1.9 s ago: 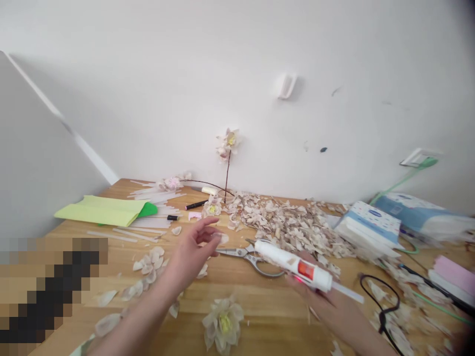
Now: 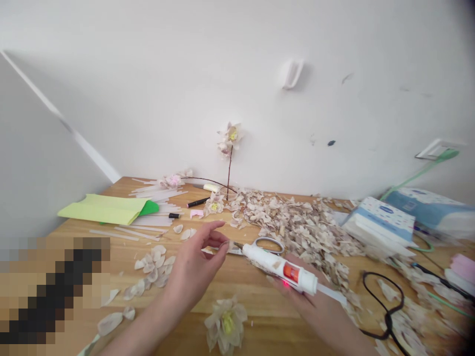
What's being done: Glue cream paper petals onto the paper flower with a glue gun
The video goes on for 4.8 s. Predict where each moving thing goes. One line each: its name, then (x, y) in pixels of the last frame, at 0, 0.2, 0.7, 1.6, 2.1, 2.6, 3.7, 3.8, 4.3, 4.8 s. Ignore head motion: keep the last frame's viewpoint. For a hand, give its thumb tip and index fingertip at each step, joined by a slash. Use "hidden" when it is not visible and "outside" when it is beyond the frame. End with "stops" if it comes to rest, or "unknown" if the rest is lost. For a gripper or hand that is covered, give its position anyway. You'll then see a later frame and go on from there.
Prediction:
white hot glue gun: (278, 267) (281, 267) (280, 267) (282, 269) (280, 272) (282, 267) (267, 315) (272, 324) stops
cream paper flower with yellow center: (226, 323) (226, 323) (226, 323) (226, 323) (226, 323) (226, 323) (226, 323) (226, 323) (226, 323) (230, 310)
cream paper petal: (230, 244) (230, 243) (229, 243) (231, 245) (229, 246) (230, 243) (215, 234) (217, 237) (203, 289) (204, 281)
left hand: (229, 244)/(225, 224) (226, 243)/(223, 223) (226, 242)/(224, 224) (227, 244)/(224, 226) (227, 243)/(224, 224) (226, 242)/(222, 224) (215, 229)/(212, 214) (218, 232)/(216, 217) (207, 283)/(212, 270) (206, 276)/(213, 257)
right hand: (274, 273)/(281, 285) (275, 272)/(283, 286) (276, 275)/(279, 285) (278, 276)/(280, 284) (275, 277)/(280, 285) (277, 275)/(285, 286) (276, 302)/(256, 269) (264, 298)/(244, 264) (242, 307)/(232, 269) (238, 282)/(243, 266)

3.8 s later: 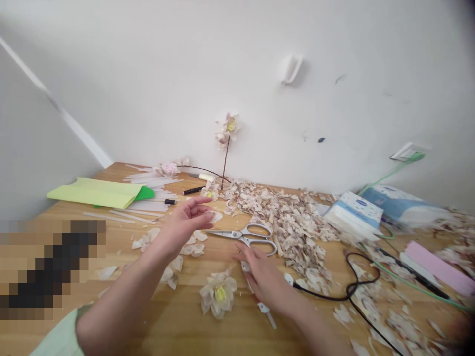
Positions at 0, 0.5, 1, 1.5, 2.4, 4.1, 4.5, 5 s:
cream paper flower with yellow center: (219, 294) (219, 294) (224, 281) (233, 256) (238, 253) hidden (268, 325) (273, 331)
cream paper petal: (216, 217) (202, 262) (203, 254) (211, 232) (218, 232) (228, 249) (244, 283) (248, 309)
left hand: (216, 213)/(214, 200) (204, 258)/(208, 248) (204, 252)/(210, 237) (212, 230)/(212, 219) (219, 230)/(217, 220) (235, 247)/(232, 232) (247, 283)/(257, 254) (246, 314)/(273, 291)
right hand: (253, 273)/(237, 245) (234, 279)/(226, 248) (232, 257)/(237, 245) (253, 248)/(255, 234) (239, 261)/(257, 234) unknown

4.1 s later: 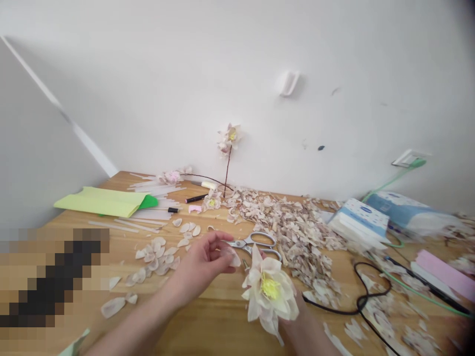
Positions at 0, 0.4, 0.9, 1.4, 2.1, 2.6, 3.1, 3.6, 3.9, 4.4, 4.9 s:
cream paper flower with yellow center: hidden (274, 340) (280, 345) (280, 340) (253, 283) (246, 272) (243, 268) (243, 266) (243, 267) (241, 271) (245, 272)
cream paper petal: (232, 258) (250, 294) (255, 322) (255, 326) hidden hidden hidden hidden hidden hidden hidden
left hand: (240, 256)/(237, 241) (253, 294)/(263, 264) (253, 327)/(280, 303) (247, 330)/(281, 300) (234, 269)/(238, 231) (230, 256)/(232, 231) (228, 243)/(229, 231) (227, 236)/(233, 230) (225, 234)/(233, 231) (227, 236)/(229, 232) (227, 235)/(226, 222)

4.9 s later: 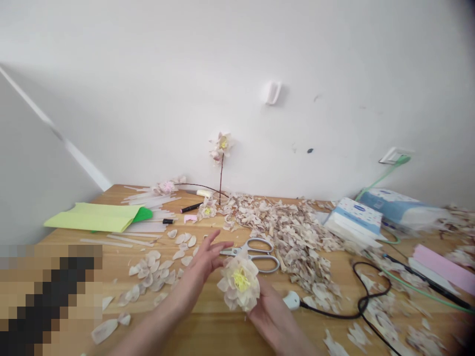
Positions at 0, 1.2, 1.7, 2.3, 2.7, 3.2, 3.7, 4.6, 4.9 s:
cream paper flower with yellow center: (240, 282) (240, 285) (252, 326) (255, 306) (283, 342) outside (271, 276) (252, 284) (252, 287)
left hand: (220, 245)/(220, 231) (214, 239)/(211, 228) (243, 293)/(245, 277) (218, 244)/(213, 238) (227, 268)/(228, 250) (230, 274)/(223, 274) (212, 239)/(203, 259) (220, 245)/(243, 249) (219, 240)/(240, 248)
right hand: (243, 269)/(237, 261) (243, 276)/(237, 262) (240, 282)/(238, 284) (252, 276)/(247, 271) (262, 310)/(261, 292) (283, 318)/(272, 332) (266, 267)/(262, 258) (252, 268)/(247, 268) (253, 265)/(243, 266)

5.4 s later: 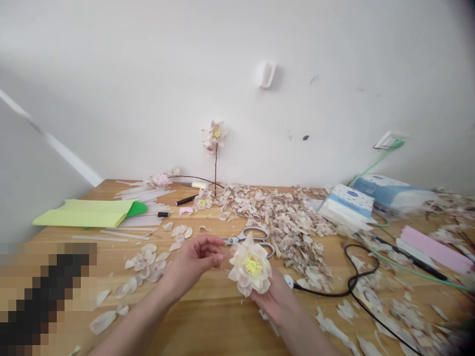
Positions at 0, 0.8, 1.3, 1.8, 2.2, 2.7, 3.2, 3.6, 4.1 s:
cream paper flower with yellow center: (251, 266) (243, 264) (215, 301) (220, 284) (211, 293) (219, 292) stops
left hand: (229, 256)/(224, 245) (198, 243)/(196, 225) (189, 241)/(190, 222) (180, 232)/(184, 221) (168, 223)/(155, 224) (166, 221)/(147, 225) (151, 209)/(144, 230) (161, 223)/(161, 221) (167, 222)/(163, 239)
right hand: (251, 253)/(244, 247) (243, 254)/(242, 248) (221, 289)/(220, 279) (229, 255)/(226, 251) (203, 287)/(209, 256) (208, 255)/(200, 247) (201, 250)/(186, 248) (178, 230)/(178, 223) (191, 229)/(186, 219)

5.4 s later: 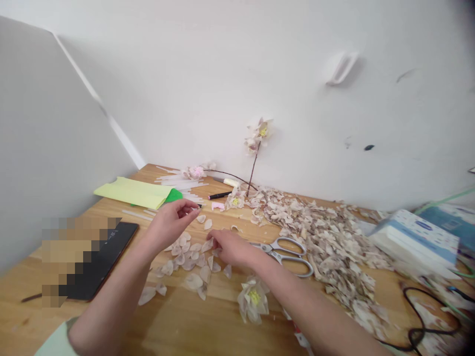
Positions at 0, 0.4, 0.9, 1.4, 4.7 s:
white hot glue gun: (294, 325) (294, 325) (294, 325) (294, 325) (310, 311)
cream paper petal: (207, 245) (219, 230) (261, 239) (268, 241) (280, 246)
left hand: (201, 210)/(199, 210) (208, 213)/(205, 209) (261, 240)/(253, 232) (261, 238)/(253, 232) (269, 249)/(264, 241)
right hand: (221, 253)/(207, 244) (223, 245)/(212, 228) (264, 241)/(272, 232) (321, 308)/(293, 280) (299, 297)/(305, 307)

